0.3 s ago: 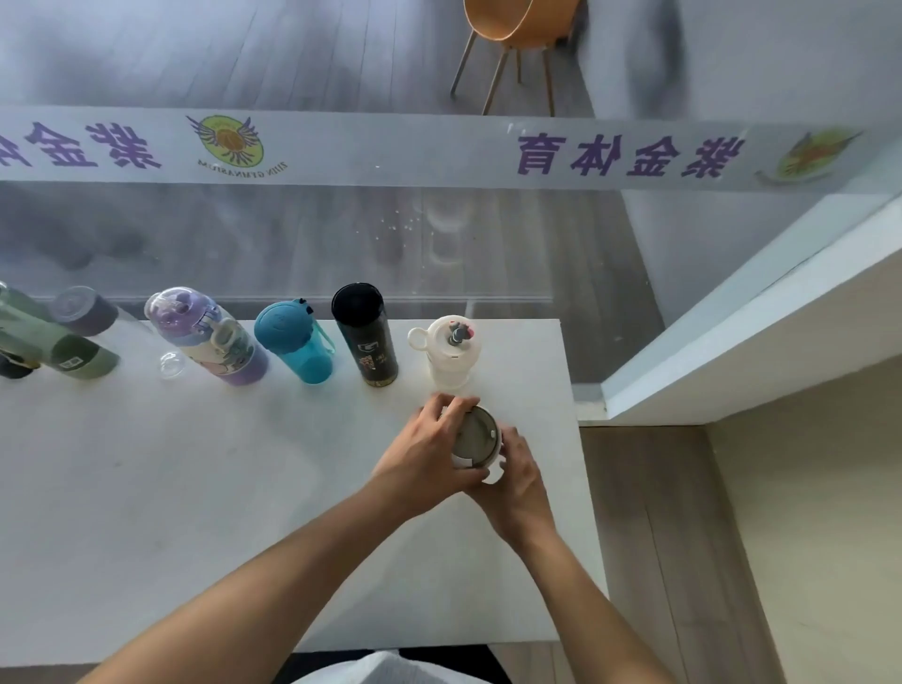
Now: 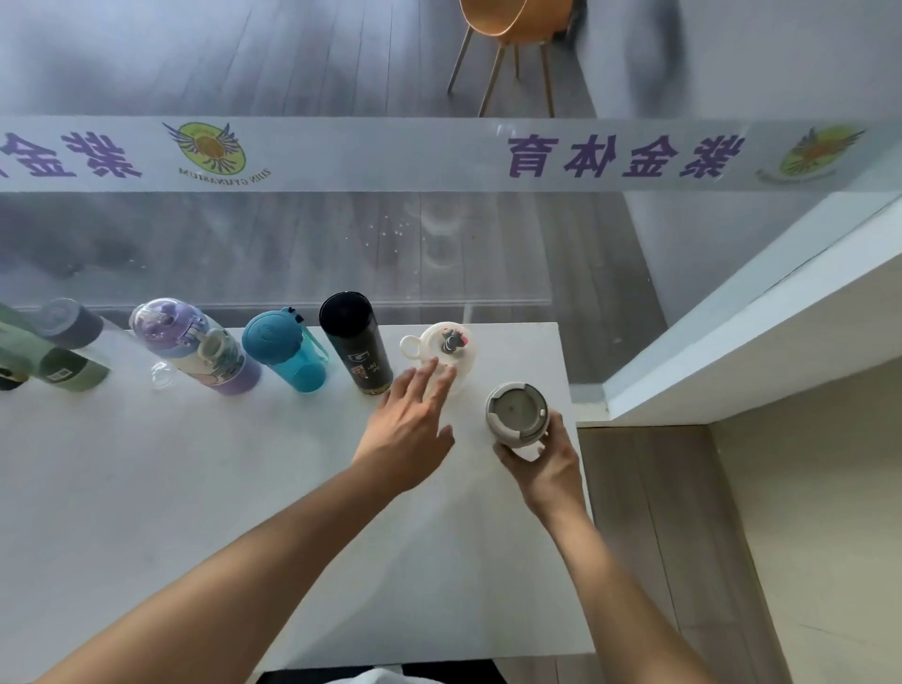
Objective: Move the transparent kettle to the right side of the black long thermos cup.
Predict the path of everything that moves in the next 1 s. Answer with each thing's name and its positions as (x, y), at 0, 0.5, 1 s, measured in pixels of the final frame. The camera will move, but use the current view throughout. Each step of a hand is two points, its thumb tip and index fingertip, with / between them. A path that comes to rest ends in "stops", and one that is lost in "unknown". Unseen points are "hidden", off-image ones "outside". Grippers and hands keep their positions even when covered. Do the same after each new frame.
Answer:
white cup with grey lid: (517, 419) (534, 355) (534, 351)
left hand: (455, 423)/(449, 361) (438, 413)/(439, 353) (442, 400)/(441, 348)
right hand: (495, 447)/(527, 415) (510, 384)/(542, 357) (522, 368)/(569, 330)

